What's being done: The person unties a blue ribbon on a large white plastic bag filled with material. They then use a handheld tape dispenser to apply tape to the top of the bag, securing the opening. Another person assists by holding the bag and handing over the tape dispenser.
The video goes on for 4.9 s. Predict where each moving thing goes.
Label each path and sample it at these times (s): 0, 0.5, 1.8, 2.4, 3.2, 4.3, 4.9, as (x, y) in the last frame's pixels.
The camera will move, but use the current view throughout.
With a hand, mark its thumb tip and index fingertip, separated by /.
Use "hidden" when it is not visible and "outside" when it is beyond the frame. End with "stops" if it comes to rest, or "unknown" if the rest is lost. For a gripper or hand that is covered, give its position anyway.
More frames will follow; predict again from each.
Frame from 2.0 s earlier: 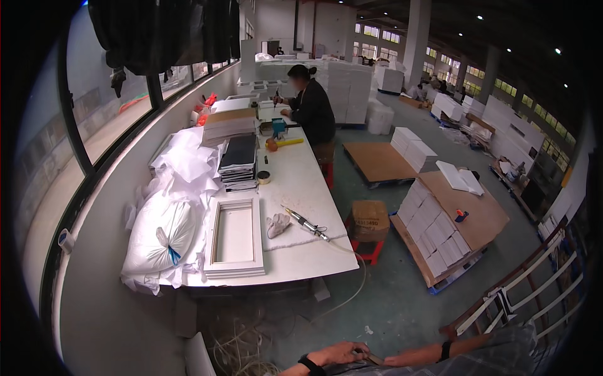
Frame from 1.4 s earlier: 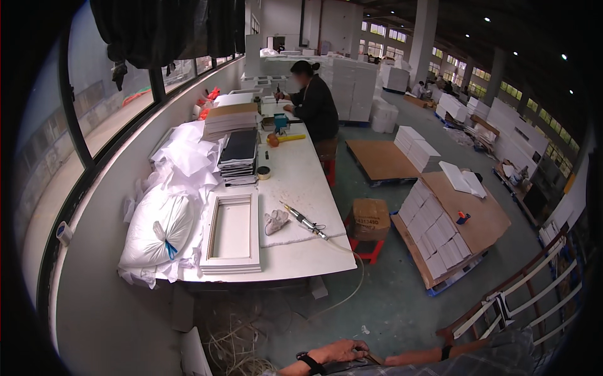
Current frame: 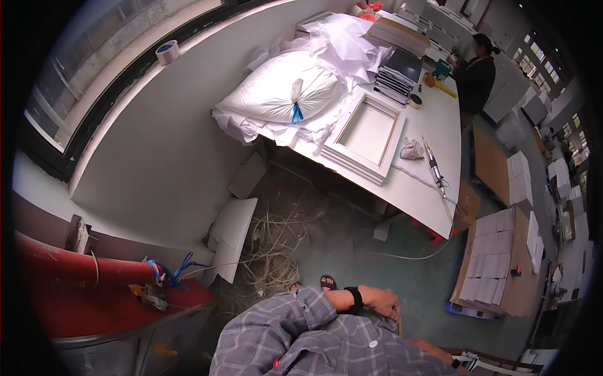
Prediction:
left hand: (394, 318)/(395, 318) (369, 318)/(377, 314) (352, 254)/(364, 254) (320, 244)/(337, 248) (256, 126)/(260, 128) (258, 88)/(257, 83) (257, 90)/(257, 84)
right hand: (409, 357)/(402, 344) (393, 357)/(386, 350) (389, 295)/(386, 289) (362, 258)/(365, 255) (325, 224)/(330, 225) (308, 152)/(307, 152) (310, 156)/(310, 156)

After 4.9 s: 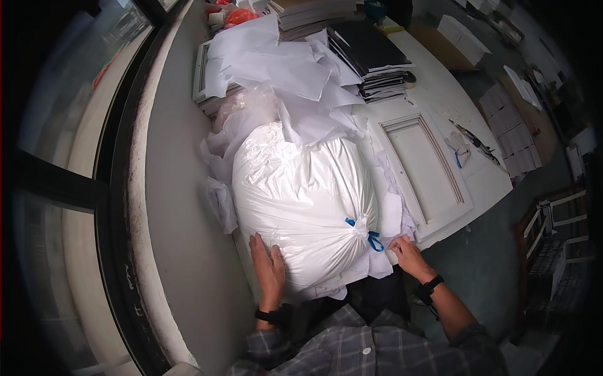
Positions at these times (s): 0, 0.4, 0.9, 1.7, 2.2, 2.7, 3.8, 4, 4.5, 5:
large white plastic bag: (303, 209) (304, 210) (303, 210) (311, 208) (312, 204) (343, 209) (353, 224) (341, 222) (339, 220) (335, 223)
left hand: (273, 247)/(256, 234) (240, 269)/(244, 261) (265, 273)/(256, 268) (261, 125)/(251, 132) (258, 101)/(264, 117) (305, 98)/(307, 113) (294, 133)/(291, 146) (291, 123)/(291, 137) (324, 119)/(322, 137) (322, 122)/(313, 124)
right hand: (395, 246)/(393, 245) (395, 245)/(394, 244) (388, 251)/(390, 242) (350, 246)/(345, 229) (346, 239)/(347, 242) (349, 285)/(346, 292) (394, 277)/(382, 296) (393, 267)/(383, 286) (398, 265)/(385, 276) (402, 276)/(382, 274)

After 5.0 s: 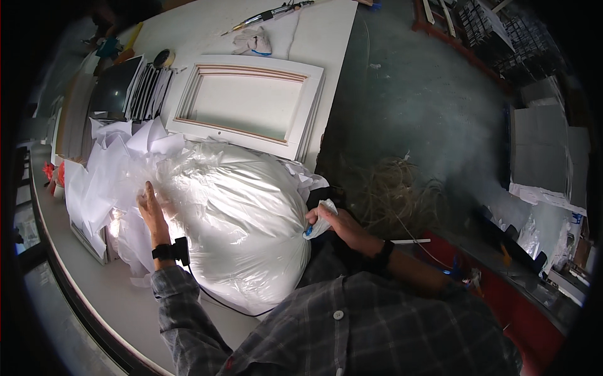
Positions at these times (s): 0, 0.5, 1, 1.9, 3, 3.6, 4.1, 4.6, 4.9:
large white plastic bag: (240, 221) (233, 215) (229, 217) (231, 206) (210, 205) (215, 210) (213, 210) (227, 211) (230, 210)
left hand: (147, 185)/(151, 187) (282, 243)/(279, 231) (261, 238)/(254, 223) (316, 243)/(322, 228) (262, 286)/(268, 280) (291, 267)/(285, 259) (276, 277)/(274, 271) (322, 230)/(318, 230) (321, 228)/(314, 225)
right hand: (323, 206)/(309, 220) (318, 215)/(314, 223) (286, 213)/(296, 215) (330, 233)/(331, 238) (256, 212)/(254, 206) (283, 189)/(278, 182) (268, 189)/(268, 190) (333, 174)/(323, 177) (340, 210)/(330, 202)

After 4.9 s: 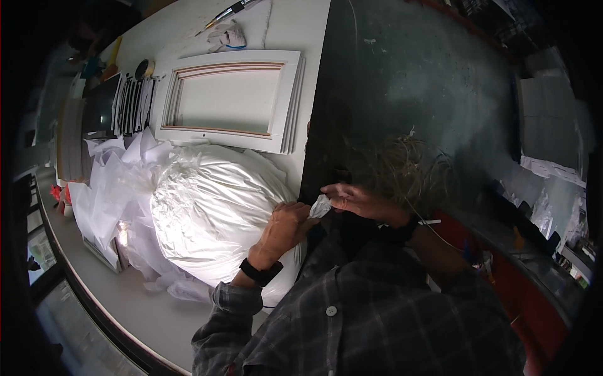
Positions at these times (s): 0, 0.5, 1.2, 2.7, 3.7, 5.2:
large white plastic bag: (221, 211) (221, 213) (209, 221) (227, 225) (223, 219) (224, 213)
blue ribbon: (294, 229) (294, 229) (294, 229) (294, 229) hidden (305, 220)
left hand: (315, 220)/(308, 218) (301, 198)/(304, 201) (297, 241)/(288, 218) (240, 296)/(230, 295) (306, 219)/(298, 218) (270, 227)/(274, 221)
right hand: (333, 200)/(324, 192) (309, 228)/(306, 212) (310, 222)/(312, 215) (333, 213)/(327, 206) (322, 253)/(321, 243) (298, 229)/(300, 220)

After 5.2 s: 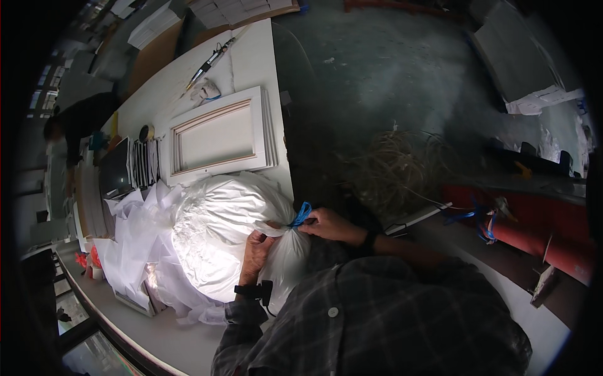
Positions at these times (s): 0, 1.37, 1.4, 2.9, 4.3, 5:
blue ribbon: (301, 215) (303, 215) (303, 214) (296, 232) (296, 218) (277, 229)
left hand: (276, 234)/(278, 229) (293, 236)/(277, 224) (292, 235)/(277, 224) (277, 269)/(287, 250) (274, 247)/(276, 241) (274, 241)/(277, 235)
right hand: (301, 229)/(302, 223) (299, 230)/(306, 232) (299, 231)/(306, 233) (299, 224)/(299, 222) (333, 165)/(331, 176) (280, 221)/(274, 211)

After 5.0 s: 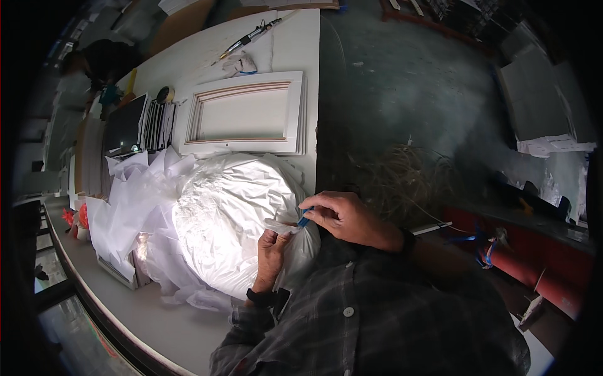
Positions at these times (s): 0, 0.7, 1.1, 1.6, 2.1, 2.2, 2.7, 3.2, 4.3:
blue ribbon: (304, 219) (287, 200) (294, 201) (284, 207) (285, 208) (284, 206) (280, 218) (366, 161) (110, 163)
left hand: (287, 231)/(290, 225) (307, 224)/(306, 224) (280, 218)/(292, 220) (253, 218)/(265, 224) (256, 216)/(270, 224) (257, 215)/(270, 224) (239, 217)/(250, 223) (230, 218)/(243, 227) (290, 213)/(304, 226)
right hand: (309, 212)/(304, 200) (280, 225)/(285, 219) (295, 179)/(293, 170) (303, 222)/(302, 211) (291, 221)/(292, 214) (291, 222)/(291, 214) (308, 219)/(314, 225) (477, 105)/(474, 115) (105, 49)/(109, 55)

